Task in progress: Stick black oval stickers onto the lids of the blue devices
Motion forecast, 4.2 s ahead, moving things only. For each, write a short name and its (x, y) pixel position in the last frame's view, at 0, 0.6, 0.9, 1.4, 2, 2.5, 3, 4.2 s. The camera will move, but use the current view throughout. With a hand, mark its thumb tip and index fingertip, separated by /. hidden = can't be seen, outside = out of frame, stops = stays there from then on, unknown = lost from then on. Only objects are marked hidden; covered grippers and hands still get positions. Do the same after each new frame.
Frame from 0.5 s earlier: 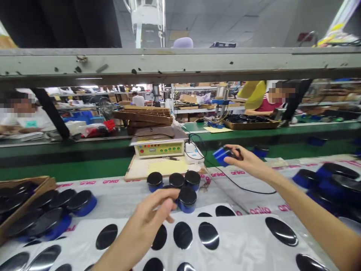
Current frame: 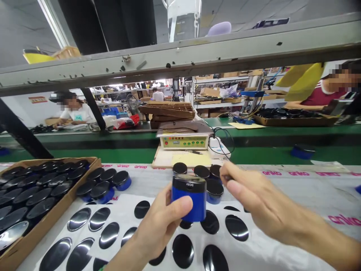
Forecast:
blue device with black lid: (189, 198) (184, 200) (190, 197) (195, 201) (174, 203) (177, 183) (175, 186) (175, 186)
blue device with black lid: (180, 169) (180, 169) (180, 169) (180, 169) (180, 169) (180, 169) (181, 167) (196, 186)
black charging cable: (225, 154) (238, 179) (231, 183) (230, 183) (229, 186) (229, 169) (228, 167) (217, 161)
left hand: (192, 194)/(196, 176) (184, 192)/(178, 176) (202, 213)/(187, 177) (195, 212)/(217, 222) (177, 213)/(178, 188) (183, 187)/(181, 169) (185, 166)/(182, 162) (207, 203)/(200, 169)
right hand: (221, 185)/(225, 194) (221, 208)/(228, 227) (211, 202)/(207, 211) (213, 210)/(215, 220) (222, 217)/(224, 226) (210, 189)/(218, 188) (199, 195)/(200, 190) (197, 174)/(196, 171)

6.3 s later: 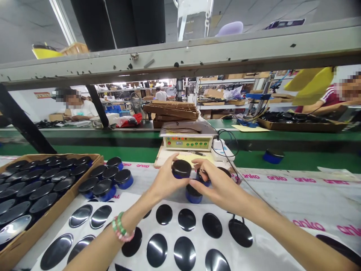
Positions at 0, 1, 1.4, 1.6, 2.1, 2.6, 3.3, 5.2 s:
blue device with black lid: (181, 171) (132, 159) (130, 163) stops
blue device with black lid: (273, 156) (273, 156) (270, 153) (253, 134) (203, 191) (196, 209) (200, 208) (198, 187)
black charging cable: (237, 223) (267, 211) (264, 202) (263, 203) (236, 156) (240, 179) (235, 176) (249, 178)
left hand: (189, 178)/(180, 154) (160, 152)/(160, 146) (156, 155)/(152, 152) (180, 159)/(180, 152) (184, 174)/(208, 177) (184, 188)/(191, 180) (199, 220)/(223, 213) (198, 191)/(194, 174)
right hand: (193, 179)/(192, 167) (271, 148)/(276, 151) (266, 147)/(269, 145) (248, 135)/(248, 136) (236, 182)/(236, 195) (221, 219)/(240, 237) (218, 212)/(220, 227) (233, 201)/(248, 207)

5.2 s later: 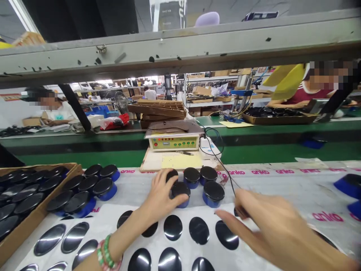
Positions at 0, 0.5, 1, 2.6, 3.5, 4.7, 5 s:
blue device with black lid: (171, 177) (171, 177) (171, 177) (172, 183) (151, 177) (119, 180) (119, 180)
blue device with black lid: (180, 193) (183, 195) (181, 197) hidden (177, 196) (178, 186) (176, 184)
black charging cable: (230, 179) (231, 182) (227, 170) hidden (219, 212) (226, 228) (212, 224)
left hand: (183, 195)/(179, 177) (190, 208)/(186, 185) (190, 212)/(186, 184) (178, 187)/(175, 164) (157, 186)/(149, 165) (188, 199)/(181, 172) (189, 198)/(174, 167)
right hand: (215, 205)/(230, 209) (199, 198)/(206, 195) (197, 182)/(207, 180) unknown

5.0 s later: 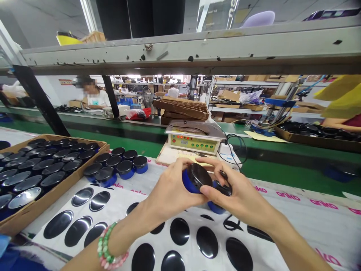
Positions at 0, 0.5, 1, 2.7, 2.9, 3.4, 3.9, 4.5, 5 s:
blue device with black lid: (197, 179) (185, 190) (137, 178) (136, 179) (136, 179) (136, 179) (146, 196) (175, 245) (173, 243)
black oval sticker: hidden hidden hidden outside outside (216, 265) (227, 260) (168, 233) (163, 229)
black charging cable: (231, 224) (226, 231) (248, 236) (284, 222) stops
white sheet of black oval stickers: (180, 245) (180, 245) (180, 245) (180, 245) (180, 245) (157, 241) (163, 244) stops
left hand: (206, 195)/(196, 163) (190, 203)/(186, 178) (141, 183)/(142, 168) (188, 253)/(195, 224) (177, 248)/(183, 220) (153, 225)/(156, 203) (150, 202)/(148, 180) outside/(174, 216) outside/(175, 218)
right hand: (203, 184)/(201, 165) (186, 188)/(187, 178) (217, 174)/(224, 176) (242, 267)/(238, 248) outside/(194, 270) outside (239, 258)/(242, 260) (192, 235)/(193, 252) (186, 234)/(190, 252)

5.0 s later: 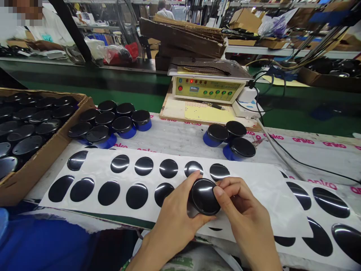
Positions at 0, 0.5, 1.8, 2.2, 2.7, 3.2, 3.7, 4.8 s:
blue device with black lid: (142, 120) (142, 120) (142, 120) (150, 119) (193, 181) (193, 180) (165, 138) (148, 126)
blue device with black lid: (204, 197) (205, 196) (154, 90) (159, 79) stops
black oval sticker: (206, 196) (208, 191) hidden (159, 73) stops
black oval sticker: (219, 172) (219, 172) (218, 174) (220, 173) (221, 182) (225, 182) (322, 189) (238, 121)
white sheet of black oval stickers: (180, 192) (180, 192) (180, 192) (180, 192) (182, 198) (187, 196) (179, 192) (179, 192)
left hand: (210, 215)/(199, 173) (211, 214)/(197, 170) (161, 93)/(158, 87) (153, 130)/(156, 111) (197, 187)/(189, 160) (196, 183)/(188, 157) (169, 144)/(161, 126) (225, 147)/(217, 113)
right hand: (217, 187)/(222, 201) (217, 188)/(223, 201) (216, 173)/(219, 166) (214, 175)/(225, 170) (232, 181)/(232, 186) (234, 184)/(228, 180) (329, 200)/(324, 193) (232, 127)/(241, 98)

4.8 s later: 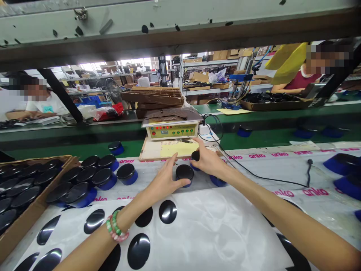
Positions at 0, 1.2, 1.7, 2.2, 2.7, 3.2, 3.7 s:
blue device with black lid: (184, 176) (184, 248) (160, 224) (139, 180) stops
blue device with black lid: (199, 162) (199, 162) (199, 162) (187, 175) (195, 236) (167, 211) (167, 208)
black oval sticker: (196, 156) (192, 233) (218, 215) (226, 205) (209, 220) (230, 209) (198, 239)
left hand: (189, 180)/(179, 153) (189, 266)/(182, 221) (166, 230)/(159, 200) (186, 189)/(184, 163) (193, 258)/(189, 220) (153, 204)/(166, 204) (154, 202)/(167, 201)
right hand: (193, 161)/(193, 138) (198, 222)/(204, 233) (220, 205)/(213, 201) (239, 204)/(225, 201) (215, 212)/(209, 212) (235, 202)/(231, 202) (202, 228)/(209, 237)

